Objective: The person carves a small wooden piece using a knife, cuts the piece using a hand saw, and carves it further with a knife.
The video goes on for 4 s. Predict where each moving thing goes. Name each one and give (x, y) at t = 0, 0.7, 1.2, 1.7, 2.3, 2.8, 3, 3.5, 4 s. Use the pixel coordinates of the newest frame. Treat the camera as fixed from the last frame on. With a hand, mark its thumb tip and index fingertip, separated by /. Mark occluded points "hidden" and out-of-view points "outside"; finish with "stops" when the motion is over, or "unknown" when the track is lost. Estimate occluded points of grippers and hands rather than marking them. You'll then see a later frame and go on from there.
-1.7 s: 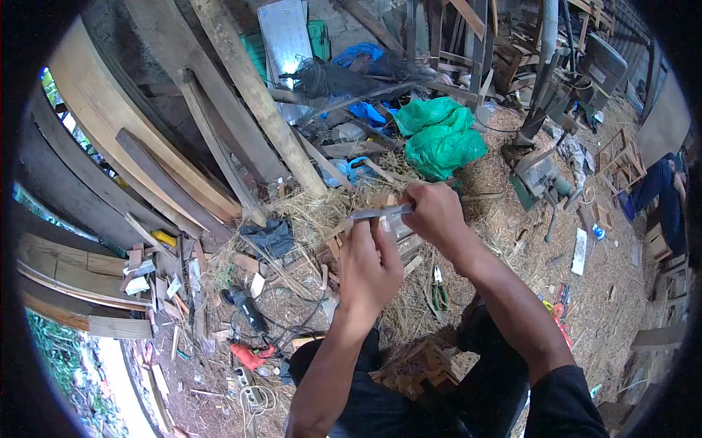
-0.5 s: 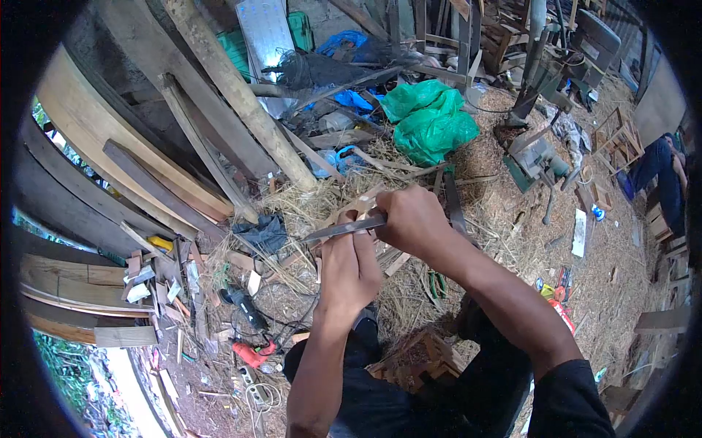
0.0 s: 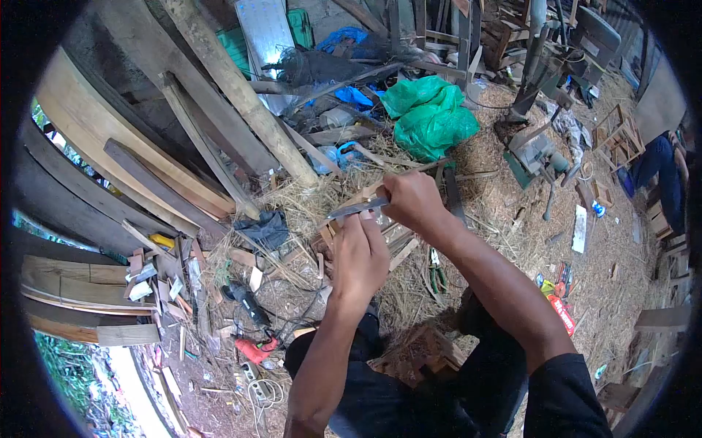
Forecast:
small carved wooden piece: (367, 208) (339, 220) (338, 220) (334, 225) (342, 233) (337, 218) (360, 198) (425, 256) (421, 254)
knife with dark handle: (366, 206) (398, 174) (399, 171) (399, 174) (399, 176) (403, 174) (418, 178) (455, 245) (443, 249)
left hand: (361, 216)/(365, 217) (328, 214)/(352, 225) (326, 215)/(348, 227) (316, 223)/(340, 239) (322, 229)/(354, 246) (325, 212)/(353, 218) (357, 198)/(371, 208) (425, 257)/(425, 257) (421, 254)/(422, 255)
right hand: (378, 202)/(391, 199) (392, 188)/(401, 187) (392, 184)/(402, 186) (390, 186)/(400, 186) (395, 190)/(400, 189) (394, 186)/(404, 179) (410, 186)/(423, 186) (456, 254)/(460, 250) (442, 253)/(446, 252)

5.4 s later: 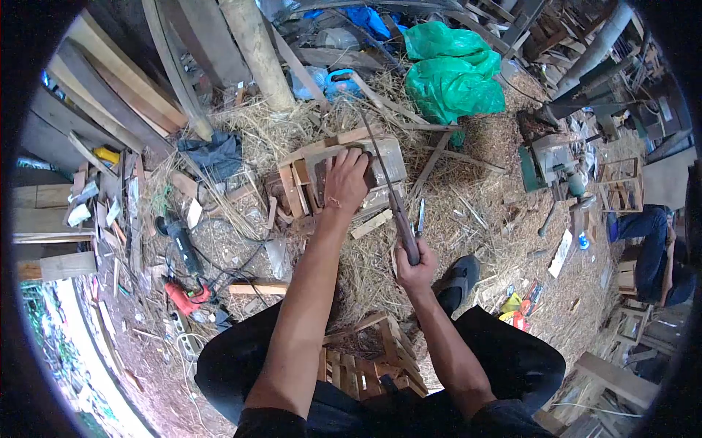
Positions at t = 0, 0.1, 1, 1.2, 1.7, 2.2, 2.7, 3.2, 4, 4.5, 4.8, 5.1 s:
hand saw: (392, 195) (387, 195) (378, 199) (377, 203) (371, 198) (372, 187) (379, 191) (388, 208) (384, 202) (379, 180) (375, 172) (377, 177)
right hand: (398, 244)/(402, 249) (399, 246)/(403, 251) (403, 252)/(404, 265) (396, 253)/(398, 262) (396, 251)/(394, 258) (394, 241)/(393, 246) (395, 242)/(393, 251) (403, 258)/(401, 269) (402, 237)/(401, 250) (399, 228)/(398, 242) (397, 226)/(395, 235) (397, 230)/(395, 240)

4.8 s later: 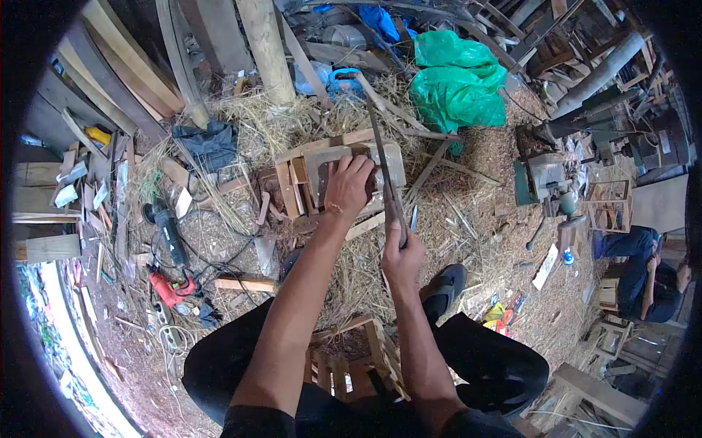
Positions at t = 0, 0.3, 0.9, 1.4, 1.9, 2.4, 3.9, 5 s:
small carved wooden piece: (375, 168) (377, 169) (378, 172) (376, 169) (368, 155) (408, 191) (585, 169) (392, 193)
knife with dark handle: (414, 219) (414, 219) (414, 219) (414, 219) (414, 219) (414, 219) (526, 150) (416, 190)
hand saw: (387, 184) (389, 190) (393, 202) (393, 218) (437, 190) (442, 199) (465, 277) (465, 277)
left hand: (366, 178)/(372, 166) (366, 178)/(372, 168) (364, 177)/(370, 165) (366, 178)/(374, 166) (369, 159)/(366, 153) (419, 186)/(421, 186) (617, 141)/(591, 143) (409, 217)/(408, 197)
right hand: (395, 234)/(391, 242) (395, 238)/(391, 247) (398, 248)/(393, 256) (397, 265)/(392, 273) (435, 263)/(424, 267) (435, 241)/(442, 240) (537, 166)/(532, 164) (478, 255)/(480, 244)

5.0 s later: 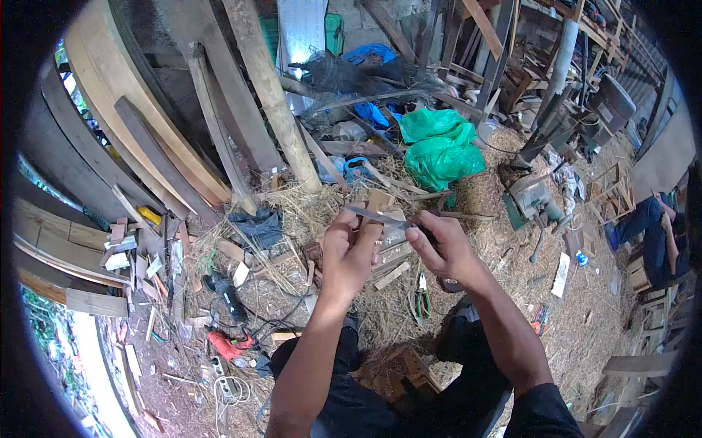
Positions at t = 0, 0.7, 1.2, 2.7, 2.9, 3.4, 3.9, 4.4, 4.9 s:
small carved wooden piece: (372, 217) (384, 218) (369, 210) (402, 232) (406, 229) (382, 218) (394, 216) (381, 209) (396, 209)
knife with dark handle: (389, 220) (391, 217) (406, 217) (393, 224) (389, 225) (413, 192) (387, 221) (391, 202) (389, 217)
left hand: (378, 223)/(378, 218) (393, 226)/(389, 222) (361, 214)/(375, 218) (399, 222)/(411, 232) (403, 226)/(412, 236) (379, 216)/(390, 221) (401, 229)/(394, 238) (389, 216)/(386, 218) (397, 222)/(397, 226)
right hand: (408, 232)/(417, 233) (410, 226)/(420, 221) (406, 235)/(425, 236) (411, 230)/(422, 228) (410, 228)/(417, 222) (405, 229)/(420, 232) (402, 222)/(406, 219) (387, 228)/(389, 227) (400, 225)/(402, 220)

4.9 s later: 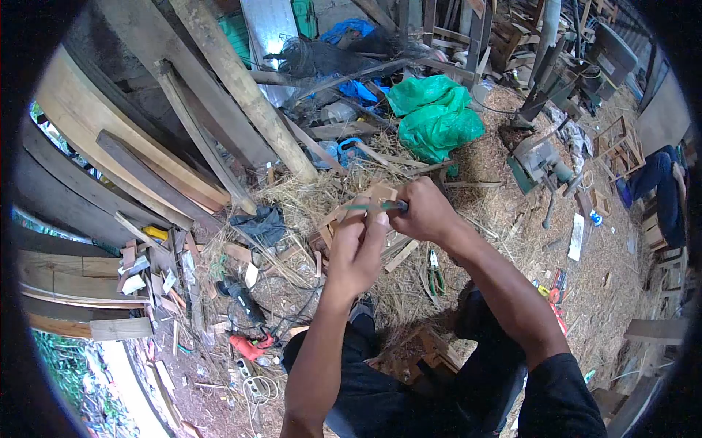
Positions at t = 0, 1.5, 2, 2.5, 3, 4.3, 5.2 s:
small carved wooden piece: (378, 201) (388, 193) (345, 203) (349, 221) (315, 216) (321, 230) (351, 226)
knife with dark handle: (378, 206) (389, 191) (415, 174) (386, 206) (373, 196) (374, 213) (361, 207)
left hand: (380, 216)/(383, 220) (400, 207)/(393, 199) (333, 193)/(344, 174) (342, 215)/(355, 188) (307, 217)/(323, 186) (303, 232)/(341, 198) (360, 240)/(350, 238)
right hand: (390, 215)/(392, 209) (402, 186)/(406, 179) (400, 188)/(407, 180) (387, 217)/(390, 208) (385, 215)/(384, 208) (384, 226)/(381, 217) (380, 230)/(386, 224)

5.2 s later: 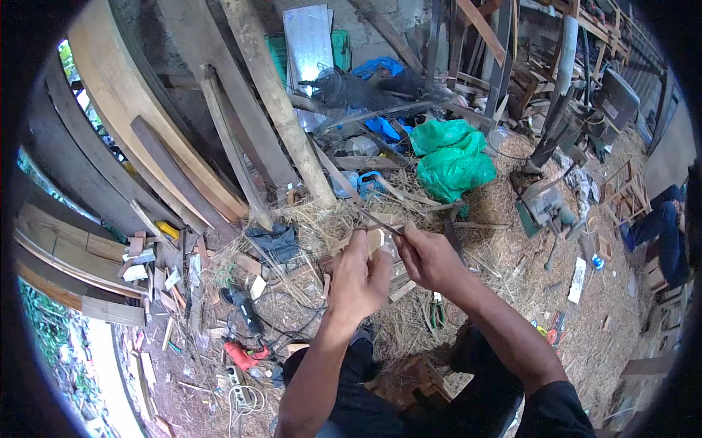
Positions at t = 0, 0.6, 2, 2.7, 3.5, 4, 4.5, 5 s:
small carved wooden piece: (375, 239) (367, 225) (365, 252) (365, 243) (363, 239) (376, 233) stops
knife with dark handle: (384, 226) (397, 216) (382, 234) (397, 230) (394, 227) (390, 228) (396, 221) (388, 222)
left hand: (381, 251)/(372, 249) (369, 232)/(376, 232) (363, 244)/(379, 260) (357, 234)/(386, 250) (364, 231)/(381, 241) (377, 237)/(377, 244) (378, 235)/(380, 239) (381, 242)/(374, 245)
right hand: (398, 247)/(403, 242) (410, 232)/(410, 231) (399, 252)/(405, 251) (407, 241)/(413, 238) (412, 244)/(409, 237) (409, 253)/(408, 248) (411, 238)/(412, 236) (397, 247)/(401, 235)

